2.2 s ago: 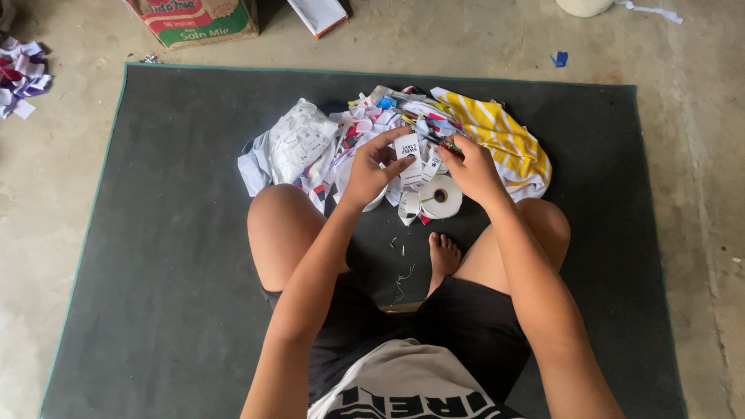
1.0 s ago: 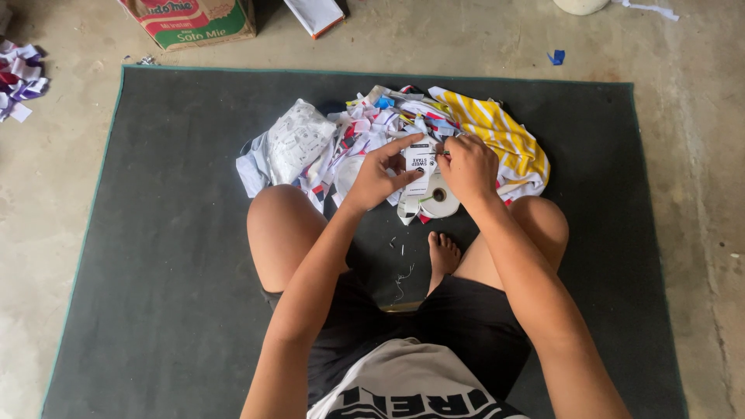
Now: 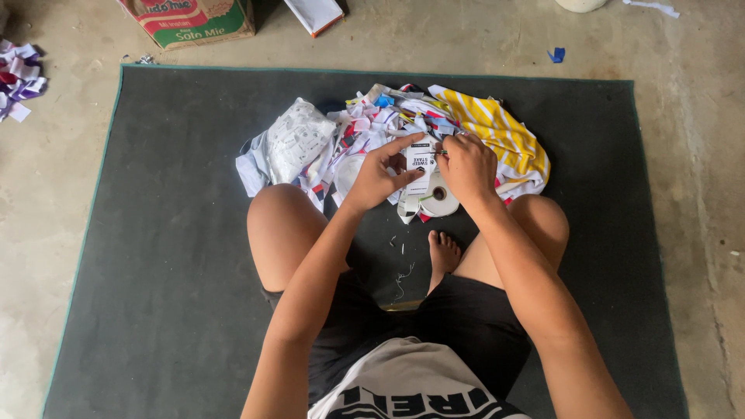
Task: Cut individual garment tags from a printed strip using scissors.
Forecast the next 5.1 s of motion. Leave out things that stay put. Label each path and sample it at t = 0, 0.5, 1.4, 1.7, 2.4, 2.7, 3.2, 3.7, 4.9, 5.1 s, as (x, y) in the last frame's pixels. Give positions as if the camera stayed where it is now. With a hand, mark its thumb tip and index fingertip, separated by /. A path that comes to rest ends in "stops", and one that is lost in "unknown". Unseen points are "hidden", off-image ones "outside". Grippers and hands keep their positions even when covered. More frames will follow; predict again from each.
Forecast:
left hand: (422, 176)/(422, 134) (423, 176)/(423, 133) (419, 161)/(424, 131) (401, 139)/(423, 131) (423, 174)/(423, 133) stops

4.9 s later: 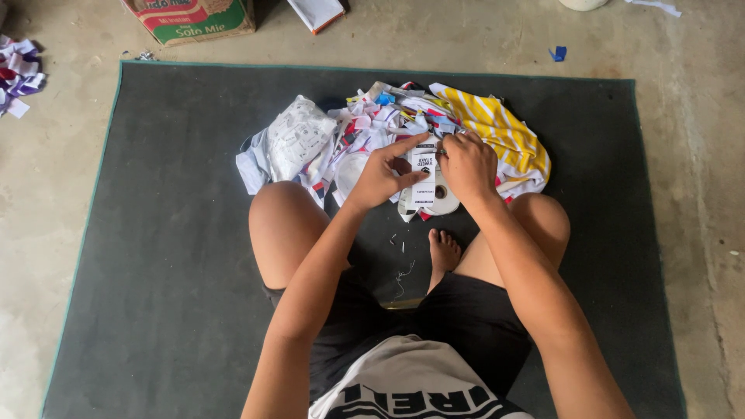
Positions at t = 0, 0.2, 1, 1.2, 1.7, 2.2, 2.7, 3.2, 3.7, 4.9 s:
red and green thread snips: (442, 152) (442, 153) (441, 151) (447, 145) (457, 135) (472, 128) (469, 128) (466, 133) (442, 161) (642, 34)
white printed label strip: (424, 170) (423, 170) (424, 167) (422, 148) (427, 154) (434, 151) (432, 153) (427, 159) (408, 154) (527, 72)
stack of cut white tags: (424, 196) (423, 196) (424, 194) (422, 183) (424, 187) (385, 179) (371, 176) hidden hidden hidden
left hand: (425, 177)/(427, 135) (425, 177)/(427, 134) (425, 177)/(426, 134) (424, 175)/(423, 128) (426, 183)/(431, 139) (387, 169)/(382, 137) (372, 175)/(369, 152) (412, 140)/(402, 123) (395, 135)/(384, 107) (418, 152)/(420, 170)
right hand: (444, 153)/(449, 153) (444, 153)/(448, 153) (441, 150)/(449, 152) (449, 147)/(458, 150) (433, 147)/(437, 151) (443, 136)/(448, 140) (442, 136)/(447, 140) (442, 139)/(446, 145) (423, 176)/(429, 176) (615, 24)/(626, 34)

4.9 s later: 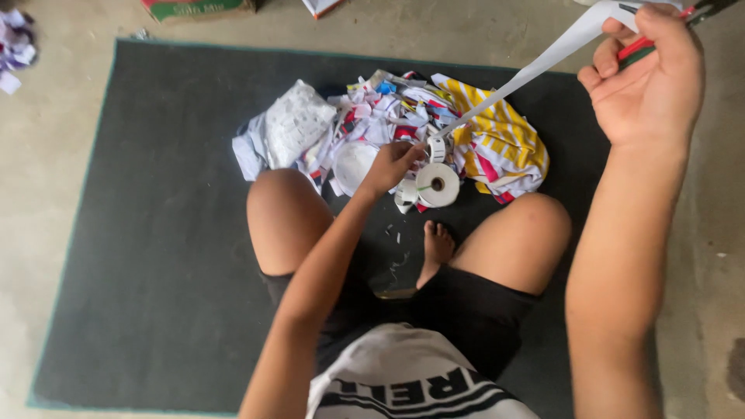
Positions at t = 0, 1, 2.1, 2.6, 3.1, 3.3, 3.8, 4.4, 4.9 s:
red and green thread snips: (666, 28) (650, 102) (621, 99) (568, 128) (589, 83) (627, 84) (585, 137) (664, 83) (580, 149)
white printed label strip: (541, 64) (563, 118) (522, 146) (518, 103) (538, 104) (542, 143) (526, 131) (569, 151) (524, 134)
left hand: (423, 144)/(424, 161) (525, 41)/(531, 45) (494, 87)/(510, 123) (539, 68)/(531, 88) (572, 172)/(540, 180) (536, 141)/(535, 178) (545, 54)/(533, 77) (558, 153)/(540, 180) (554, 48)/(528, 78)
right hand: (638, 17)/(649, 27) (619, 94)/(644, 72) (546, 112)/(555, 92) (558, 101)/(543, 107) (545, 85)/(536, 96) (574, 83)/(577, 89) (547, 133)/(548, 168) (597, 79)/(605, 93) (539, 153)/(526, 160)

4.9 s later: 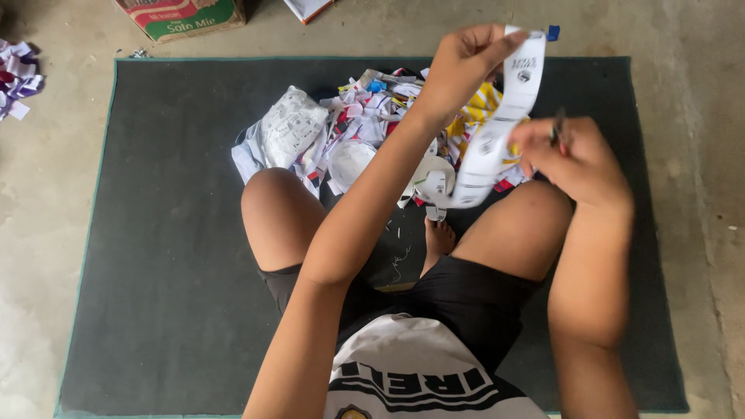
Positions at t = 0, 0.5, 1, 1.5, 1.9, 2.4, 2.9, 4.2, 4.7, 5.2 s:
red and green thread snips: (560, 133) (647, 59) (599, 152) (700, 81) (602, 39) (457, 140) (496, 96) (456, 131) (432, 170) (446, 168)
white printed label strip: (503, 122) (564, 107) (512, 129) (593, 124) (504, 121) (432, 153) (443, 153) (422, 178) (408, 174) (412, 196)
left hand: (523, 35)/(500, 67) (552, 152)/(514, 162) (510, 46)/(517, 59) (545, 196)/(553, 186) (483, 193)/(494, 197) (443, 102)/(442, 110) (439, 164)/(453, 166) (427, 151)/(429, 148) (404, 141)/(404, 151) (390, 130)/(417, 167)
right hand: (520, 140)/(510, 148) (581, 58)/(591, 65) (557, 161)/(524, 159) (637, 64)/(647, 69) (541, 40)/(544, 37) (427, 165)/(455, 169) (455, 94)/(465, 110) (443, 124)/(442, 145) (399, 179)/(392, 187) (422, 172)/(399, 170)

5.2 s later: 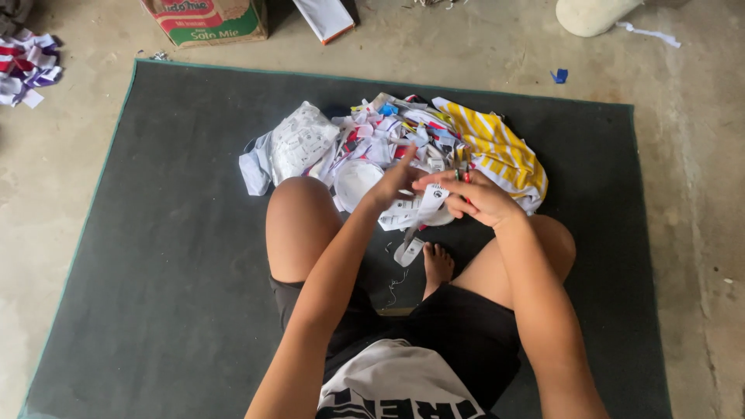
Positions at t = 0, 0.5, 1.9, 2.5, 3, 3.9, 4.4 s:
red and green thread snips: (464, 177) (470, 204) (491, 158) (468, 164) (469, 167) (448, 137) (447, 135)
white printed label strip: (426, 204) (425, 207) (436, 191) (430, 182) (437, 181) (414, 141) (413, 161)
left hand: (409, 139)/(430, 178) (403, 162)/(401, 171) (439, 151)/(432, 173) (426, 149)/(423, 161) (439, 165)/(434, 166) (415, 130)/(410, 121) (416, 153)/(413, 137)
right hand: (441, 179)/(419, 176) (455, 223)/(431, 221) (467, 164)/(452, 160) (443, 182)/(440, 156) (440, 184)/(446, 180) (426, 150)/(428, 144) (444, 145)/(444, 148)

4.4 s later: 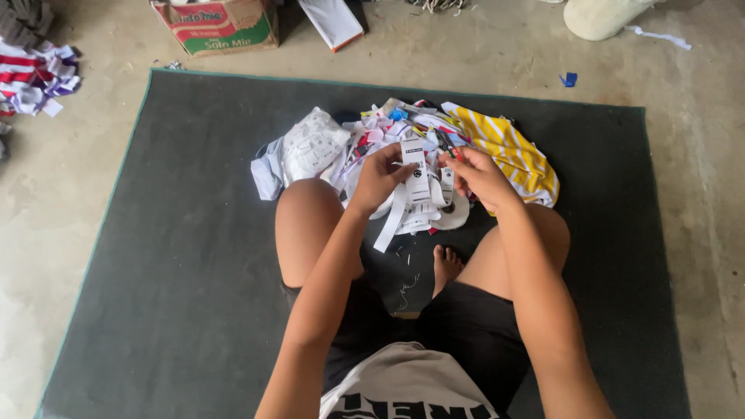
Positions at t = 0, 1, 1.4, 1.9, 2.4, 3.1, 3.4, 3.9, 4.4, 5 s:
red and green thread snips: (449, 148) (457, 170) (460, 175) (453, 178) stops
white printed label strip: (416, 175) (422, 186) (422, 196) (429, 198) stops
left hand: (419, 166)/(416, 150) (420, 174)/(421, 143) (428, 182)/(432, 153) (437, 193)/(443, 158) (439, 197)/(445, 159) stops
right hand: (447, 159)/(447, 161) (452, 179)/(463, 181) (460, 180)/(474, 183) (459, 182)/(468, 188) (457, 182)/(466, 188) (457, 182)/(466, 187) (457, 183)/(465, 186) stops

